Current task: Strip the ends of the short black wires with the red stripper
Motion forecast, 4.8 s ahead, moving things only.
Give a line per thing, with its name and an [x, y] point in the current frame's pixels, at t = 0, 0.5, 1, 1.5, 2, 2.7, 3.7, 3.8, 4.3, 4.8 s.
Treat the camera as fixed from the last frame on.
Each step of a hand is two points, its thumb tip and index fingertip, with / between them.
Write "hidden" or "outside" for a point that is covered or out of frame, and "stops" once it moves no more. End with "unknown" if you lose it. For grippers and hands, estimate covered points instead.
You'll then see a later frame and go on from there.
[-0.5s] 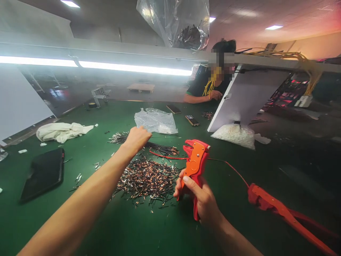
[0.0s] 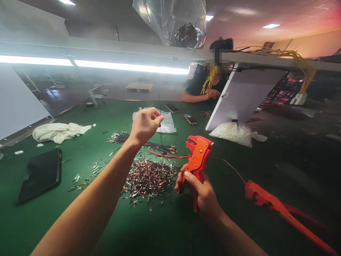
red-orange wire stripper: [196, 166] [195, 169] [196, 168] [188, 167] [196, 165] [191, 168] [201, 164] [200, 165] [186, 183] [183, 192]
short black wire: [160, 119] [163, 145] [155, 134] [171, 144] [176, 164] [174, 168] [173, 177] [178, 157] [100, 150] [111, 151]
left hand: [163, 117]/[162, 121] [166, 136]/[164, 139] [159, 127]/[155, 130] [174, 136]/[177, 136] [163, 149]/[170, 148] [178, 164]/[176, 175] [184, 181]/[176, 196] [182, 178]/[174, 195] [134, 147]/[139, 153] [142, 149]/[144, 157]
right hand: [185, 170]/[183, 171] [190, 181]/[180, 180] [194, 176]/[180, 174] [180, 168]/[180, 172] [192, 179]/[186, 170] [185, 195]/[180, 182] [189, 192]/[184, 174] [190, 192]/[185, 173] [180, 208]/[172, 191] [177, 218]/[165, 202]

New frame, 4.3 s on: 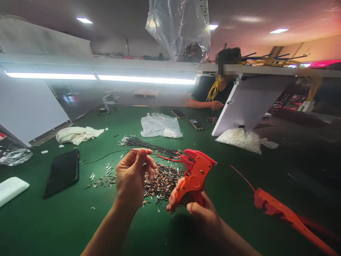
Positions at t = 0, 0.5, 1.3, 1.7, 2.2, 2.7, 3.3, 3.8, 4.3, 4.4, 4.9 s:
red-orange wire stripper: [193, 185] [190, 192] [192, 191] [192, 193] [187, 193] [184, 194] [189, 184] [183, 184] [183, 186] [183, 186] [185, 189]
short black wire: [120, 151] [128, 152] [128, 150] [130, 150] [127, 151] [129, 152] [132, 158] [120, 179] [121, 183] [122, 186] [117, 180]
left hand: [147, 148]/[150, 154] [154, 150]/[154, 158] [155, 152]/[156, 162] [155, 151]/[153, 165] [150, 152]/[150, 164] [150, 152]/[149, 164] [153, 159]/[157, 154] [158, 164]/[160, 167] [161, 167]/[162, 173] [159, 166]/[162, 172] [156, 167]/[157, 171]
right hand: [187, 208]/[180, 192] [185, 216]/[174, 202] [184, 208]/[177, 207] [186, 212]/[180, 218] [181, 204]/[180, 216] [179, 203]/[179, 218] [185, 192]/[183, 207] [179, 194]/[176, 200] [179, 197]/[173, 200] [181, 200]/[173, 201] [187, 208]/[175, 207]

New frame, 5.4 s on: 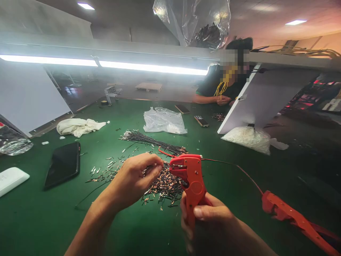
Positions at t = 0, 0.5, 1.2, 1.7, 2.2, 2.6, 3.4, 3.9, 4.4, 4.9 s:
red-orange wire stripper: [195, 191] [196, 189] [193, 194] [194, 197] [195, 200] [192, 200] [191, 189] [210, 176] [203, 176] [189, 179]
short black wire: [119, 177] [119, 178] [116, 182] [127, 172] [129, 175] [130, 174] [130, 172] [145, 180] [157, 189] [155, 195]
left hand: [161, 166]/[162, 172] [162, 166]/[162, 170] [162, 168]/[162, 176] [163, 168]/[165, 174] [163, 168]/[163, 176] [160, 165]/[160, 173] [158, 163]/[157, 171] [170, 177]/[171, 187] [176, 190]/[177, 202] [175, 201]/[183, 206]
right hand: [196, 211]/[185, 211] [191, 206]/[189, 216] [189, 210]/[189, 223] [189, 213]/[184, 222] [190, 216]/[182, 224] [185, 217]/[185, 225] [190, 204]/[182, 207] [196, 185]/[195, 182] [193, 191]/[193, 187] [189, 190]/[193, 191]

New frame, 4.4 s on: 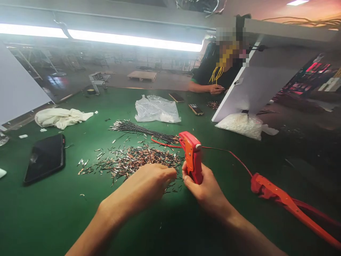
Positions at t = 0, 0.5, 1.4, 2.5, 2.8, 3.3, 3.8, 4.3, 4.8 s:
red-orange wire stripper: [194, 162] [181, 166] [201, 146] [192, 147] [197, 146] [182, 157] [180, 165] [179, 165] [181, 163]
short black wire: [147, 178] [145, 183] [119, 179] [130, 186] [121, 183] [126, 168] hidden hidden hidden
left hand: [167, 178]/[168, 189] [166, 188]/[174, 193] [158, 170]/[158, 177] [173, 171]/[177, 170] [164, 166]/[164, 158] [158, 162]/[165, 159] [155, 160]/[161, 156] [155, 162]/[164, 154] [154, 158]/[160, 155]
right hand: [184, 177]/[184, 173] [180, 177]/[184, 178] [189, 156]/[193, 156] [184, 178]/[176, 151] [192, 182]/[182, 154] [188, 191]/[172, 173] [189, 195]/[172, 184] stops

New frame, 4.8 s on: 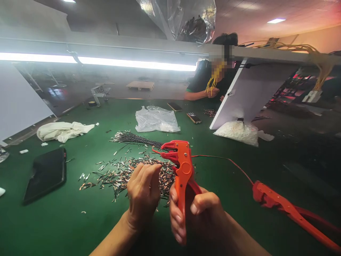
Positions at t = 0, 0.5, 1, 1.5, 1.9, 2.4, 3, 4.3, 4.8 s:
red-orange wire stripper: [184, 175] [194, 162] [190, 161] [183, 172] [181, 177] [180, 178] [182, 178] [186, 168] [194, 161]
left hand: [157, 170]/[163, 167] [181, 187]/[176, 168] [171, 184]/[176, 172] [163, 174]/[168, 175] [162, 171]/[167, 170] [163, 172]/[169, 168] [164, 174]/[170, 172] [159, 171]/[166, 170] [173, 180]/[178, 170]
right hand: [194, 210]/[177, 199] [186, 196]/[185, 187] [188, 196]/[179, 171] [193, 202]/[173, 186] [191, 202]/[172, 194] [189, 196]/[173, 199] [186, 185]/[177, 199] [183, 190]/[174, 179] [194, 190]/[183, 165]

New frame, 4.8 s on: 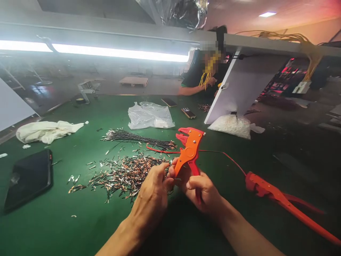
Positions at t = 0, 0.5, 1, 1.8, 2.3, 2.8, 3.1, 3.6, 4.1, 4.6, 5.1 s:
red-orange wire stripper: [188, 156] [183, 166] [177, 177] [179, 177] [178, 178] [178, 182] [177, 180] [172, 181] [173, 178] [166, 187] [171, 168]
short black wire: hidden [112, 172] [111, 168] [113, 170] [112, 170] [112, 171] [114, 167] [121, 165] [122, 165] [115, 164] [99, 160]
left hand: [167, 178]/[172, 167] [145, 161]/[151, 160] [143, 158]/[145, 160] [145, 159]/[148, 163] [145, 158]/[148, 162] [145, 160]/[149, 166] [145, 159]/[146, 164] [146, 159]/[147, 164] [145, 160]/[148, 162] [141, 160]/[143, 166] [140, 146]/[144, 150]
right hand: [188, 186]/[177, 161] [195, 199]/[172, 185] [192, 209]/[167, 196] [180, 195]/[174, 199] [181, 200]/[172, 199] [179, 196]/[173, 204] [178, 194]/[173, 203] [168, 192]/[171, 207] [169, 191]/[172, 204] [170, 208]/[159, 206] [166, 175]/[161, 173]

